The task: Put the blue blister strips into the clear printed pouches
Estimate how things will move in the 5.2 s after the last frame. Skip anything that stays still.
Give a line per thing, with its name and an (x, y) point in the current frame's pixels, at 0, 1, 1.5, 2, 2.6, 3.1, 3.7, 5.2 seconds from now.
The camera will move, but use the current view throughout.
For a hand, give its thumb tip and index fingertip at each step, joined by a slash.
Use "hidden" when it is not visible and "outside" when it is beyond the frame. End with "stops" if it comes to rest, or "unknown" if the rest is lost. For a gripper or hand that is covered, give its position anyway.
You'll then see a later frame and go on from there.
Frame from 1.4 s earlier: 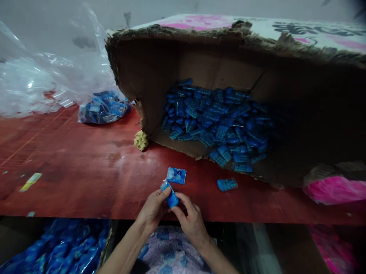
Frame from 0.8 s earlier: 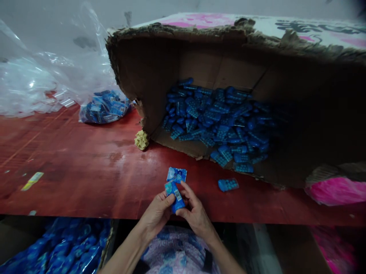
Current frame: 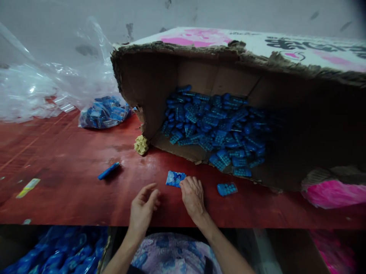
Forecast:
blue blister strip: (227, 189) (227, 189) (227, 189) (206, 189) (191, 194) (190, 194) (179, 201) (115, 177)
blue printed pouch: (176, 179) (174, 190) (174, 195) (176, 194) (170, 193) (168, 192) (172, 195) (110, 178)
left hand: (157, 190)/(154, 185) (180, 192)/(179, 193) (179, 194)/(176, 200) (175, 192)/(175, 199) (173, 192)/(174, 199) (170, 190)/(171, 198) (173, 192)/(176, 195) (161, 193)/(162, 191)
right hand: (184, 183)/(180, 187) (181, 189)/(180, 195) (202, 193)/(200, 184) (209, 186)/(205, 173) (195, 202)/(196, 185) (192, 205)/(194, 187) (183, 210)/(180, 198) (184, 182)/(180, 185)

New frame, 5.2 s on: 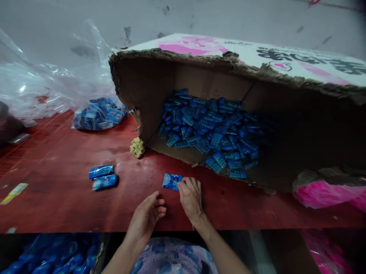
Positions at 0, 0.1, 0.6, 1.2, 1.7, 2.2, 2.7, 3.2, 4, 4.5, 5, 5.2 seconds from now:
blue blister strip: hidden hidden hidden hidden (216, 163) (209, 173) (201, 186) (193, 194) (180, 201) (176, 211) (178, 206) (178, 204)
blue printed pouch: (172, 182) (173, 182) (171, 195) (166, 198) (181, 187) (178, 201) (176, 196) (174, 197) (172, 196) (174, 202) (176, 199) (174, 198)
left hand: (158, 196)/(159, 194) (170, 193)/(167, 192) (173, 190)/(171, 196) (170, 194)/(169, 197) (185, 185)/(183, 191) (176, 193)/(176, 201) (171, 190)/(174, 198) (170, 194)/(172, 203) (172, 194)/(173, 197) (173, 203)/(181, 198) (174, 201)/(178, 201) (176, 199)/(179, 196)
right hand: (181, 185)/(178, 188) (181, 188)/(177, 190) (181, 185)/(177, 189) (181, 189)/(181, 183) (189, 184)/(187, 194) unknown

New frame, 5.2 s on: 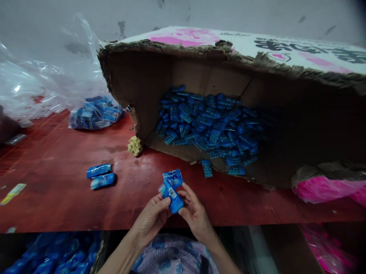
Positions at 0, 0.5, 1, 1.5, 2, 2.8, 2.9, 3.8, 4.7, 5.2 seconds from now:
blue blister strip: (174, 202) (169, 202) (123, 179) stops
blue printed pouch: (170, 196) (164, 196) (118, 179) stops
blue blister strip: (207, 169) (207, 169) (207, 169) (207, 169) (207, 169) (205, 165) (207, 171) (189, 195) (186, 211) (207, 208)
blue printed pouch: hidden hidden (171, 181) (168, 188) (173, 193) (174, 196) (174, 196) (169, 196) (182, 204) (204, 202)
left hand: (172, 197)/(176, 194) (163, 196)/(166, 196) (142, 193)/(145, 191) (171, 194)/(171, 194) (173, 190)/(173, 194) (170, 193)/(170, 199) (169, 193)/(171, 198) (167, 193)/(169, 200) (181, 198)/(187, 192) (199, 200)/(203, 199)
right hand: (180, 209)/(184, 184) (177, 206)/(180, 184) (178, 182)/(177, 183) (178, 194)/(175, 189) (177, 191)/(175, 196) (203, 167)/(205, 158) (203, 169)/(205, 160) (191, 202)/(196, 186) (189, 218)/(195, 189) (209, 218)/(206, 187)

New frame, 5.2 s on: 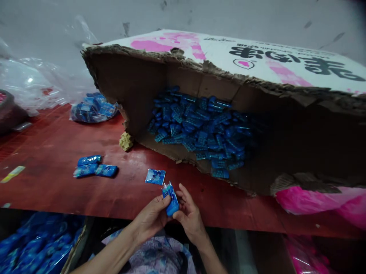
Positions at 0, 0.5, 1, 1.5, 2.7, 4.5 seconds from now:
blue blister strip: (172, 204) (165, 205) (145, 211) (106, 180) (80, 184) (80, 184)
blue printed pouch: (170, 198) (163, 199) (144, 204) (105, 180) (76, 185) (76, 185)
blue printed pouch: (155, 177) (155, 177) (155, 177) (155, 177) (152, 179) (157, 190)
left hand: (170, 196)/(176, 196) (167, 199)/(169, 200) (147, 205)/(157, 199) (101, 179)/(110, 177) (148, 185)/(146, 187) (157, 194)/(154, 194)
right hand: (175, 214)/(180, 185) (170, 211)/(177, 186) (145, 227)/(158, 187) (154, 193)/(154, 179) (159, 185)/(157, 190) (221, 162)/(221, 158)

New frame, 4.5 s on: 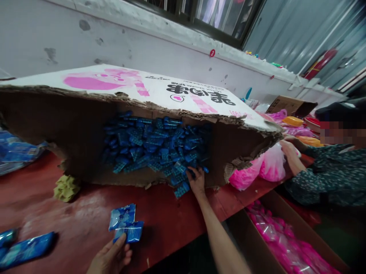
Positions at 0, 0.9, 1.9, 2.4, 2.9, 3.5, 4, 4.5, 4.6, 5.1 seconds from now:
blue blister strip: (182, 190) (166, 202) (139, 238) (120, 256) (117, 266) (116, 259) outside outside stops
blue printed pouch: (129, 233) (118, 242) (112, 246) (103, 248) (109, 252) (109, 253) outside outside stops
blue printed pouch: hidden (121, 218) (121, 218) (121, 218) (121, 218) (121, 218) (121, 218) (122, 217) (122, 218) (111, 235)
left hand: (131, 238)/(126, 241) (117, 243)/(115, 252) (112, 247)/(112, 255) (111, 244)/(111, 249) (111, 261)/(127, 241) (117, 255)/(127, 249) outside/(28, 258) (117, 238)/(118, 234) (116, 239)/(117, 234) (117, 234)/(117, 237)
right hand: (188, 172)/(188, 168) (169, 211)/(166, 203) (144, 236)/(144, 225) (126, 266)/(122, 249) outside/(129, 223) outside/(125, 224) (132, 226)/(129, 217) (134, 219)/(133, 219) (135, 215)/(132, 218) (128, 232)/(126, 225)

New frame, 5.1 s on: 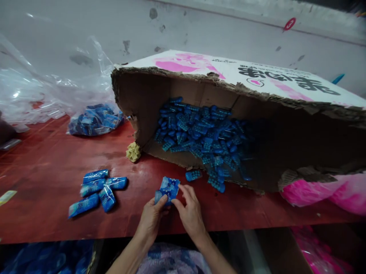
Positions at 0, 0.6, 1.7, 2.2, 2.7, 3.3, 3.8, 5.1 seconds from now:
blue blister strip: (194, 175) (194, 175) (185, 199) (182, 201) (180, 203) (180, 203) (183, 203) (178, 195)
blue printed pouch: (166, 195) (169, 199) (168, 203) (162, 200) (161, 201) (159, 200) (159, 199) (169, 206)
left hand: (169, 196)/(168, 198) (171, 198)/(170, 202) (166, 201)/(169, 207) (164, 198)/(165, 200) (163, 198)/(165, 202) (160, 197)/(161, 201) (158, 196)/(162, 203) (168, 201)/(169, 206)
right hand: (176, 198)/(174, 192) (179, 194)/(177, 200) (190, 199)/(190, 185) (184, 209)/(189, 195) (182, 211)/(190, 197) (182, 214)/(188, 200) (185, 212)/(193, 199) (176, 199)/(176, 192)

